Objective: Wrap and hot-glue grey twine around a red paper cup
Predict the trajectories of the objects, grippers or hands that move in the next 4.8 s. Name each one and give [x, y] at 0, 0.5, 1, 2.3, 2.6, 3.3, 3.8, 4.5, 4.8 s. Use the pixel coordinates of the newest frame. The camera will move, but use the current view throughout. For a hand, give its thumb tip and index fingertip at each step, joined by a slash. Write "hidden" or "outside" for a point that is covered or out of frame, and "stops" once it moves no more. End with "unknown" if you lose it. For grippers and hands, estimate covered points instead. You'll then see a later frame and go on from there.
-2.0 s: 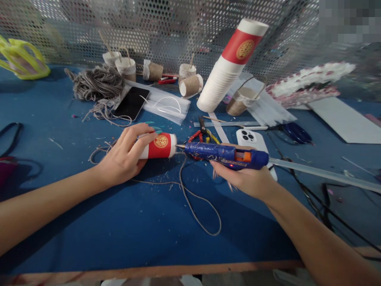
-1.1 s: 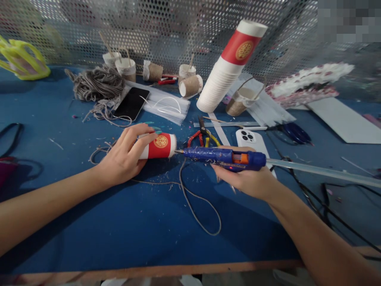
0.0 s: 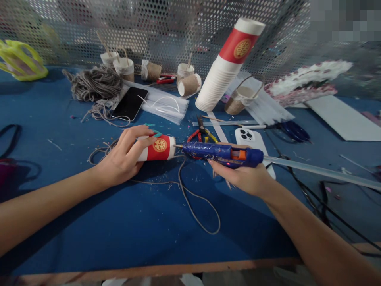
blue hot glue gun: [223, 153] [223, 152] [224, 152] [223, 151] [224, 153] [228, 139] [231, 130] [227, 140] [227, 140]
left hand: [143, 150]/[158, 138] [142, 151]/[157, 140] [144, 152]/[155, 142] [141, 152]/[155, 148] [140, 152]/[156, 148] [143, 152]/[156, 145] [144, 151]/[158, 136] [143, 152]/[154, 136] [144, 151]/[154, 135]

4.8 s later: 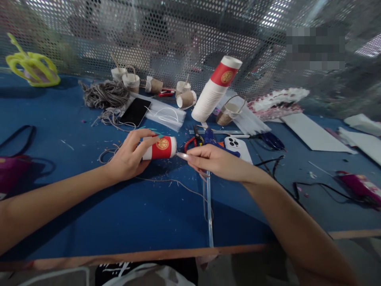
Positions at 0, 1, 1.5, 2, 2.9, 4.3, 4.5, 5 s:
grey twine strand: [182, 184] [194, 182] [193, 183] [193, 182] [193, 183] [193, 183] [192, 183] [194, 179]
left hand: [149, 152]/[160, 138] [152, 154]/[163, 140] [153, 154]/[163, 143] [154, 155]/[162, 144] [155, 160]/[162, 147] [155, 160]/[165, 143] [155, 160]/[165, 143] [157, 163]/[166, 146]
right hand: [181, 157]/[198, 171] [175, 132]/[193, 144] [173, 134]/[190, 143] [172, 137]/[189, 145] [170, 140]/[189, 144] [167, 140]/[183, 148] [166, 141]/[183, 148] [173, 137]/[191, 144]

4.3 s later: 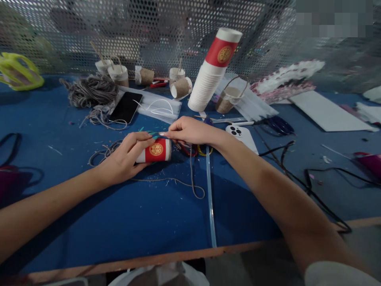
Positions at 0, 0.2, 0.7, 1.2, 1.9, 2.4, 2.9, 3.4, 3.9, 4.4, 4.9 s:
blue hot glue gun: [208, 122] [208, 122] [208, 122] [208, 122] [210, 135] [227, 129] [223, 139] [218, 151] stops
grey twine strand: [192, 180] [192, 179] [192, 175] [182, 178] [177, 178] stops
left hand: [149, 158]/[157, 139] [149, 158]/[157, 140] [151, 162]/[157, 143] [147, 155]/[153, 137] [144, 152]/[150, 145] [144, 151]/[151, 141] [145, 152]/[153, 140] [145, 151]/[155, 140] [144, 152]/[153, 143] stops
right hand: [160, 136]/[178, 143] [159, 137]/[178, 143] [163, 132]/[185, 138] [199, 192]/[190, 183] [225, 143]/[225, 135] [235, 141]/[233, 123] unknown

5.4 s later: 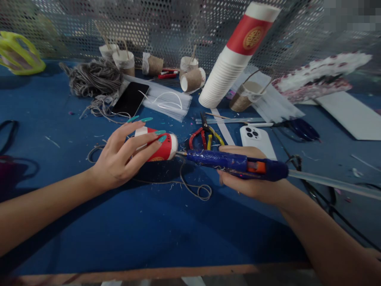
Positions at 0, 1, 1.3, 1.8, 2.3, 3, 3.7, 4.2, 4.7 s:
blue hot glue gun: [233, 163] [232, 165] [235, 162] [233, 164] [238, 161] [240, 160] [239, 159] [242, 162] [239, 166]
left hand: [149, 151]/[160, 144] [149, 151]/[162, 145] [150, 152]/[163, 147] [149, 151]/[163, 145] [146, 152]/[159, 150] [147, 155]/[159, 157] [147, 158]/[158, 163] [145, 154]/[158, 156] [144, 152]/[158, 153]
right hand: [218, 169]/[229, 175] [218, 170]/[234, 176] [219, 168]/[231, 174] [219, 171]/[234, 177] [221, 167]/[230, 173] [225, 165]/[233, 173] [223, 165]/[232, 170] [224, 168]/[235, 175] [223, 170]/[240, 178]

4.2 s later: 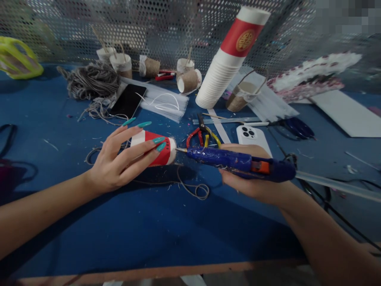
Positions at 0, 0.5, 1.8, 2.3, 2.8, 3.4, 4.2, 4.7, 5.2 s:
red and white paper cup: [154, 149] [153, 147] [145, 140] [153, 144] [156, 148] [159, 151] [160, 154] stops
blue hot glue gun: [237, 161] [234, 165] [219, 126] stops
grey twine strand: [180, 183] [180, 183] [180, 183] [199, 181] [198, 178] stops
left hand: [143, 155]/[155, 157] [142, 153]/[155, 154] [142, 148]/[147, 133] [151, 152]/[156, 129] [146, 154]/[160, 132] [154, 164]/[161, 137] [154, 167]/[163, 139] stops
right hand: [219, 167]/[231, 174] [219, 169]/[235, 176] [173, 144]/[172, 155] [175, 149]/[203, 164] [177, 137]/[199, 155] [172, 134]/[191, 149] [173, 135]/[190, 149] [172, 138]/[190, 150] [170, 134]/[192, 141]

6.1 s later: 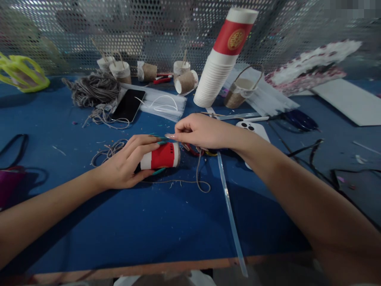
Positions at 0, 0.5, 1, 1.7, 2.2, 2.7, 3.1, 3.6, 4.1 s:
right hand: [168, 138]/[189, 143] [168, 140]/[187, 146] [168, 142]/[187, 146] [165, 142]/[186, 143] [164, 140]/[187, 141] [169, 133]/[193, 135] [166, 132]/[186, 138] [163, 132]/[187, 139] [173, 139]/[196, 152]

